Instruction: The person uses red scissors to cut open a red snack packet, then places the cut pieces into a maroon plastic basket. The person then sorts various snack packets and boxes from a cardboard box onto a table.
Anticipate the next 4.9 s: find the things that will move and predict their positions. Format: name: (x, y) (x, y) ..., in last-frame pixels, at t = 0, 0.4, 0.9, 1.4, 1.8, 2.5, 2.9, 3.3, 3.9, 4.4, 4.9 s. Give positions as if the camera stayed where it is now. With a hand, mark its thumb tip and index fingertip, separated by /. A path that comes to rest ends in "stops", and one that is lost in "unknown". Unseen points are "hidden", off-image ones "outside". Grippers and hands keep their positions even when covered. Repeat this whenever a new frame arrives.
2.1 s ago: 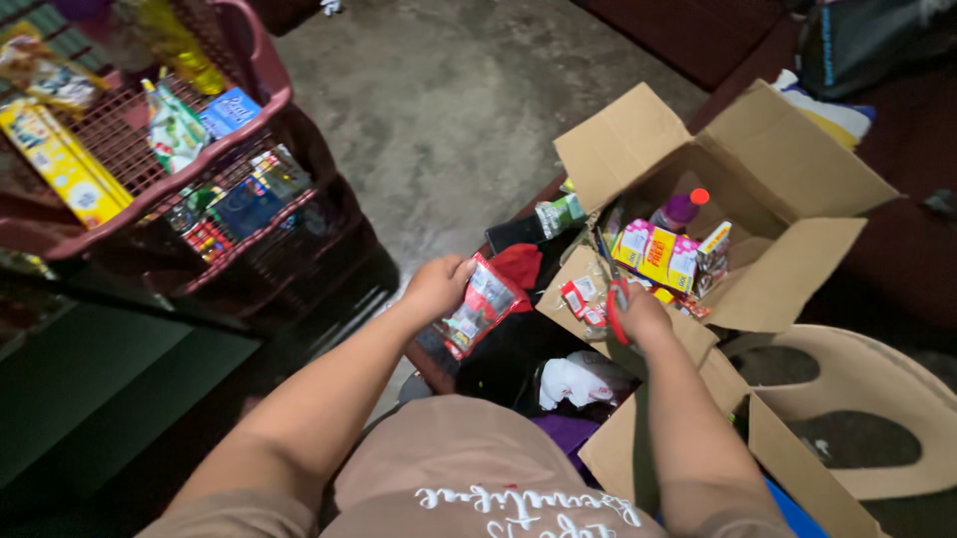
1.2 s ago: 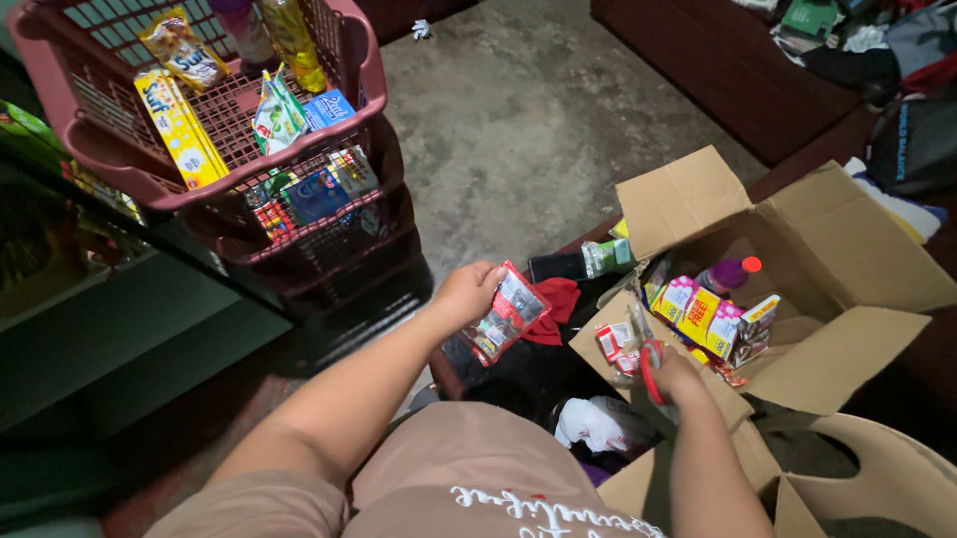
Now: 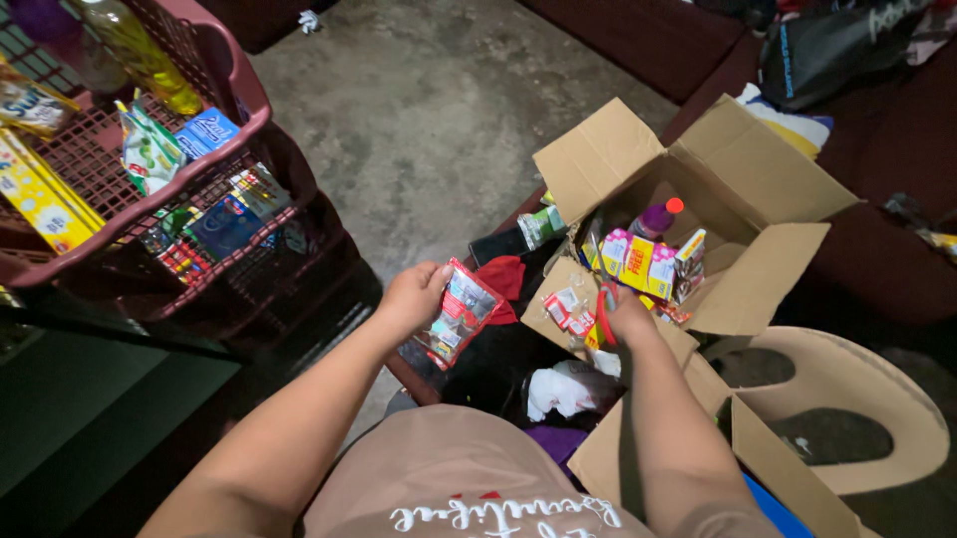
red-handled scissors: (603, 296) (601, 293) (529, 272) (534, 271) (595, 253) (535, 258) (564, 266) (541, 273) (569, 278) (590, 267) (468, 301)
strip of red Surf sachets: (458, 314) (451, 312) (473, 280) (480, 295) (512, 269) (497, 286) (477, 281) (490, 303) (489, 309) (472, 291) (437, 264)
yellow and red wrapper strip: (594, 336) (596, 330) (575, 313) stops
left hand: (447, 273)/(448, 284) (436, 270)/(437, 286) (453, 253)/(449, 248) (476, 277)/(461, 243) (469, 282)/(453, 254) (469, 298)/(479, 268) (429, 261)/(421, 232) (452, 293)/(457, 242) (450, 286)/(454, 272) (441, 273)/(437, 261) (413, 241)/(403, 240)
right hand: (600, 306)/(612, 293) (599, 308)/(614, 290) (492, 292)/(504, 280) (492, 298)/(496, 268) (541, 260)/(562, 236) (502, 276)/(509, 264) (526, 304)/(518, 272) (507, 320)/(515, 288) (528, 317)/(536, 293) (542, 283)/(555, 272) (477, 311)/(452, 320)

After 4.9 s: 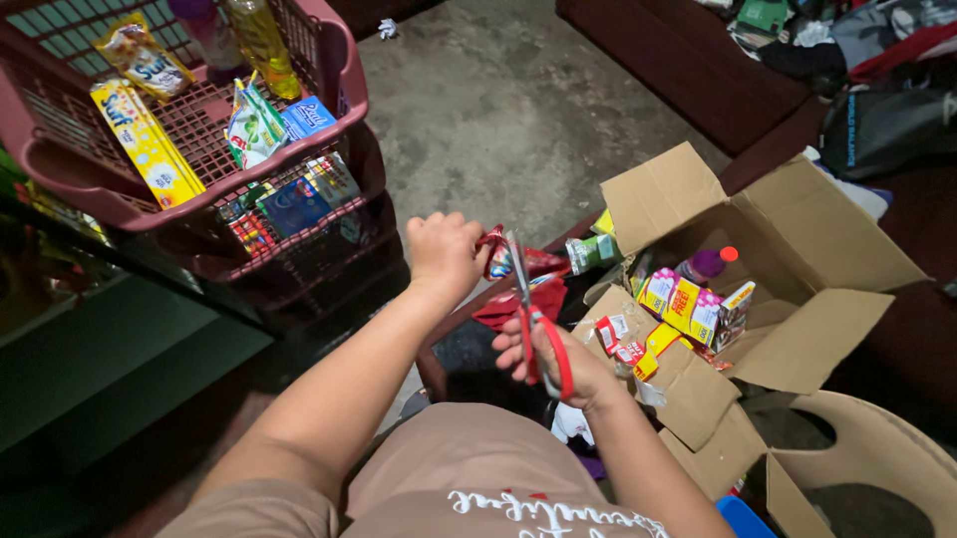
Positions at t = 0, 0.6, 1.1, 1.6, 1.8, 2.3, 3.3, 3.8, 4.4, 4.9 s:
red-handled scissors: (529, 312) (514, 304) (518, 301) (570, 260) (579, 264) (535, 279) (518, 283) (522, 286) (602, 291) (648, 322)
strip of red Surf sachets: (505, 272) (511, 274) (508, 273) (513, 314) (505, 271) (506, 301) (472, 306) (501, 304) (532, 310) (564, 338)
left hand: (487, 247)/(478, 243) (487, 246)/(473, 250) (489, 256)/(481, 252) (483, 280)/(478, 279) (488, 268)/(476, 265) (492, 284)/(493, 268) (471, 271)/(476, 274) (500, 278)/(502, 284) (495, 264)/(497, 271) (517, 278)/(517, 286)
right hand: (539, 322)/(508, 328) (524, 311)/(498, 323) (514, 314)/(505, 317) (566, 270)/(548, 274) (535, 279)/(559, 261) (512, 287)/(523, 268) (499, 293)/(505, 276) (502, 291)/(520, 268) (560, 302)/(585, 288) (600, 331)/(623, 322)

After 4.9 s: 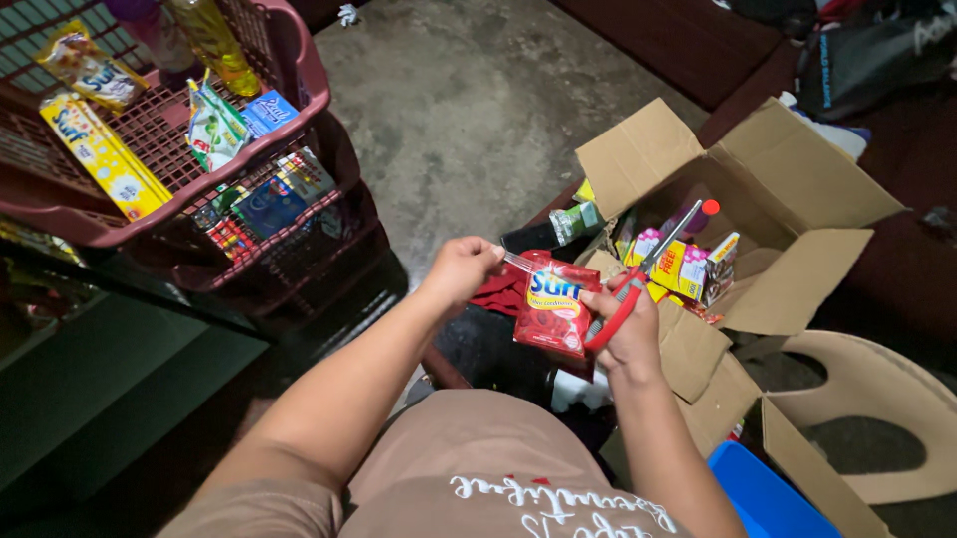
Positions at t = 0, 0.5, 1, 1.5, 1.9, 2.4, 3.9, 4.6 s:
red-handled scissors: (636, 279) (617, 277) (595, 276) (561, 262) (564, 273) (561, 273) (540, 276) (554, 300)
strip of red Surf sachets: (555, 305) (545, 294) (536, 292) (514, 297) (511, 297) (517, 301) (504, 310) (522, 325)
left hand: (502, 251)/(503, 259) (540, 270)/(527, 252) (524, 259)/(521, 255) (510, 248)/(504, 246) (506, 255)/(498, 258) (522, 269)/(513, 253) (506, 267)/(497, 267) (506, 281)/(521, 276)
right hand: (589, 294)/(611, 282) (572, 287)/(594, 275) (553, 282)/(574, 273) (526, 270)/(545, 261) (528, 282)/(547, 274) (530, 281)/(546, 275) (516, 291)/(527, 281) (534, 305)/(545, 291)

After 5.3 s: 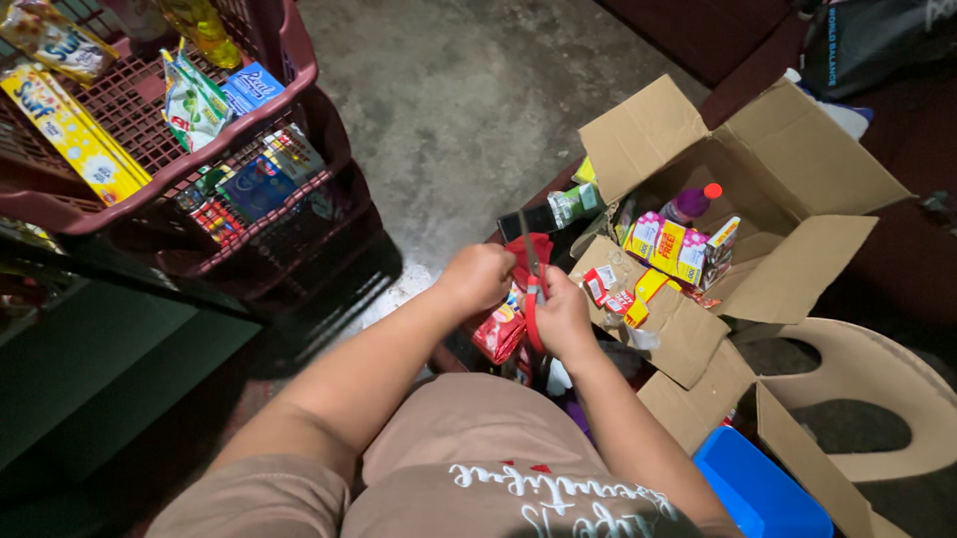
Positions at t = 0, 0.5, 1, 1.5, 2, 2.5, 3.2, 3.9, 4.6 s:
red-handled scissors: (534, 287) (523, 288) (538, 291) (528, 273) (542, 291) (562, 297) (569, 290) (567, 248) (572, 253)
strip of red Surf sachets: (502, 324) (489, 315) (498, 299) (507, 296) (499, 304) (508, 294) (512, 298) (530, 255) (529, 254)
thin sliver of sachet edge: hidden hidden hidden hidden (489, 253) (505, 269) hidden hidden hidden
left hand: (507, 275)/(504, 273) (496, 257)/(494, 259) (490, 257)/(499, 250) (503, 264)/(501, 261) (483, 243)/(490, 244) (482, 255)/(490, 252) (502, 279)/(511, 279) (534, 260)/(539, 260) (523, 277)/(526, 277)
right hand: (519, 296)/(525, 271) (513, 301)/(515, 287) (516, 300)/(528, 287) (515, 285)/(521, 267) (524, 299)/(530, 278) (543, 310)/(550, 294) (547, 302)/(554, 286) (544, 250)/(560, 239) (541, 264)/(550, 257)

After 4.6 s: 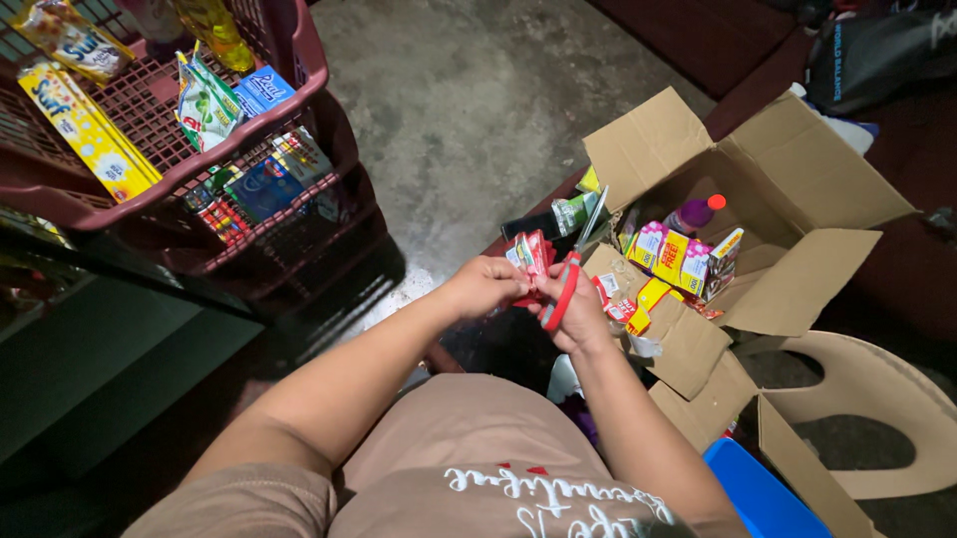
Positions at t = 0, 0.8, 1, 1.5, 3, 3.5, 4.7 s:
red-handled scissors: (573, 266) (571, 271) (589, 272) (674, 292) (657, 385) (654, 386) (730, 335)
strip of red Surf sachets: (529, 266) (516, 307) (521, 327) (580, 328) (592, 378) (589, 381) (584, 312)
left hand: (523, 288)/(526, 288) (531, 268)/(533, 277) (520, 264)/(522, 268) (467, 221)/(477, 223) (588, 291)/(589, 288) (611, 313)/(598, 291) (487, 309)/(497, 293)
right hand: (541, 276)/(551, 269) (535, 288)/(553, 273) (547, 291)/(567, 277) (620, 305)/(641, 294) (611, 386)/(630, 381) (610, 387)/(629, 384) (680, 320)/(693, 302)

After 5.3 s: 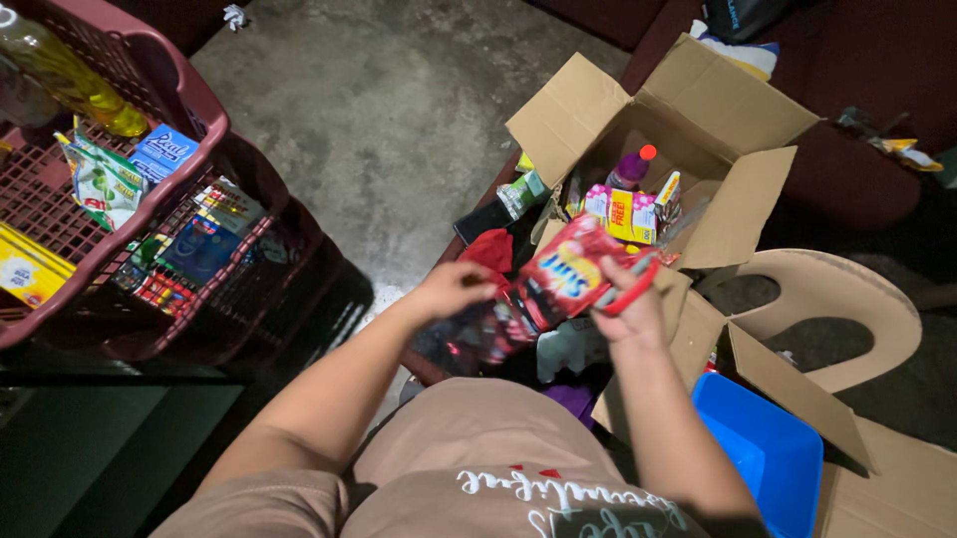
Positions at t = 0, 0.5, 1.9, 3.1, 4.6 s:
red-handled scissors: (650, 266) (583, 257) (566, 237) (559, 249) (557, 317)
strip of red Surf sachets: (538, 291) (523, 272) (479, 291) (455, 298) (481, 279)
left hand: (493, 293)/(490, 278) (515, 246)/(504, 257) (472, 270)/(480, 236) (451, 284)/(472, 255) (478, 266)/(500, 236)
right hand: (600, 262)/(605, 230) (543, 269)/(555, 256) (530, 262)/(541, 246) (546, 258)/(542, 261) (589, 339)/(550, 340)

